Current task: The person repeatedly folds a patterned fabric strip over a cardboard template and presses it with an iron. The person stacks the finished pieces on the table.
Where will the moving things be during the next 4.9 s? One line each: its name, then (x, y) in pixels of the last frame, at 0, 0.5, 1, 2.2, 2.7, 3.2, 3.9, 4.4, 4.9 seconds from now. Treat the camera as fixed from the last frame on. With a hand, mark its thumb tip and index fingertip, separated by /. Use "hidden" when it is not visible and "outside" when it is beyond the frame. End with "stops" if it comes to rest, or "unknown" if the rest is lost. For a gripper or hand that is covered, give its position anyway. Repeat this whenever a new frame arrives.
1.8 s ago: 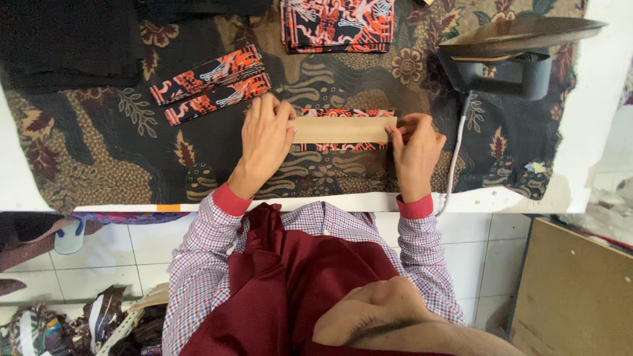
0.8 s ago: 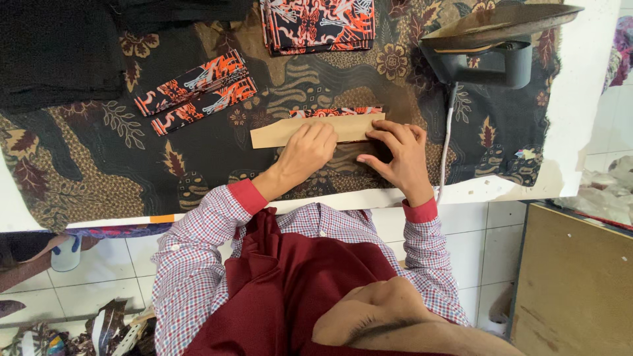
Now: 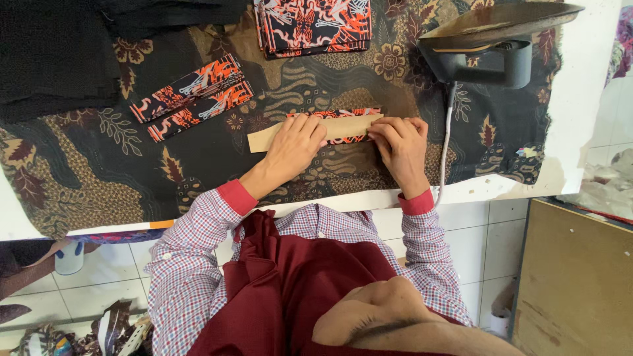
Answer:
gray clothes iron: (487, 44) (487, 44) (487, 44) (484, 38) (383, 128) (375, 119) (376, 113) (335, 101) (409, 138)
orange and black patterned fabric strip: (336, 137) (337, 137) (339, 139) (349, 134) (342, 132) (326, 120) (323, 120) (336, 140) (335, 119)
left hand: (325, 144)/(321, 131) (322, 137)/(326, 125) (322, 133)/(342, 114) (329, 133)/(345, 112) (329, 136)/(333, 107) (302, 126)/(296, 121) (290, 129)/(294, 119) (307, 161)/(298, 140) (303, 147)/(294, 141)
right hand: (370, 134)/(373, 128) (366, 138)/(373, 133) (367, 137)/(368, 106) (487, 62)/(496, 58) (376, 125)/(408, 129) (362, 121)/(395, 117) (362, 122)/(391, 111) (315, 121)/(342, 102) (396, 154)/(420, 144)

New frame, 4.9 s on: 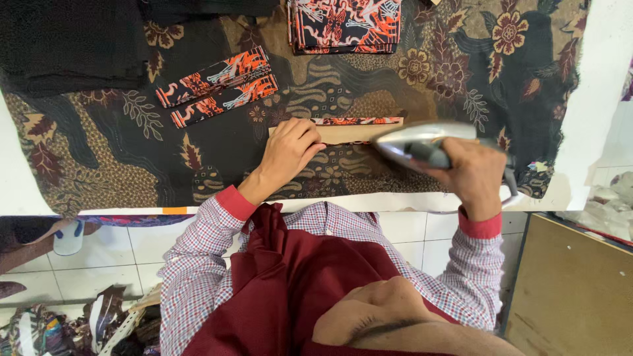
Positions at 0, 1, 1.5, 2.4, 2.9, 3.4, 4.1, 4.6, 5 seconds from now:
gray clothes iron: (430, 146) (391, 149) (522, 91) stops
tan cardboard template strip: (336, 133) (335, 128) (338, 131) (219, 143) (210, 149) stops
left hand: (323, 147)/(316, 141) (296, 139)/(295, 116) (296, 135)/(300, 121) (186, 138)/(182, 129) (327, 153)/(332, 146) (331, 143)/(335, 133) (329, 130)/(330, 124) (344, 144)/(360, 127) (342, 146)/(360, 125)
right hand: (414, 161)/(439, 153) (379, 153)/(397, 141) (487, 127)/(509, 122) (397, 144)/(397, 139) (377, 153)/(380, 142) (383, 138)/(384, 128) (386, 130)/(399, 133) (386, 129)/(399, 131) (439, 126)/(456, 130)

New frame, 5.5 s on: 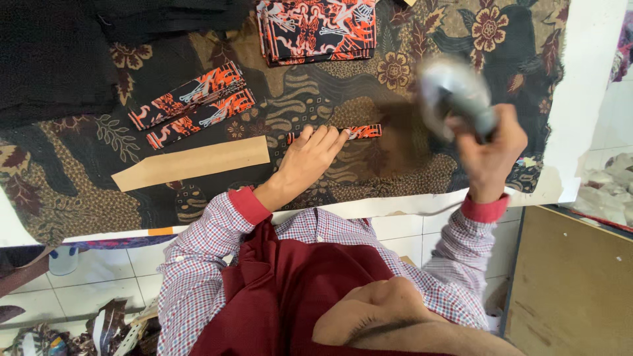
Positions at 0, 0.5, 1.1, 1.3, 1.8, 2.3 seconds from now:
gray clothes iron: (455, 97) (396, 139) (399, 140) (398, 140) (376, 142) (333, 140)
orange and black patterned fabric strip: (341, 133) (327, 137) (332, 137) (332, 138) (317, 136) hidden
left hand: (327, 148)/(343, 128) (315, 144)/(308, 128) (308, 143)/(298, 139) (302, 139)/(293, 136) (299, 137)/(288, 135) (278, 134)/(287, 125)
right hand: (458, 119)/(477, 119) (389, 150)/(412, 139) (390, 151)/(416, 141) (390, 151)/(417, 141) (372, 150)/(393, 138) (321, 148)/(348, 134)

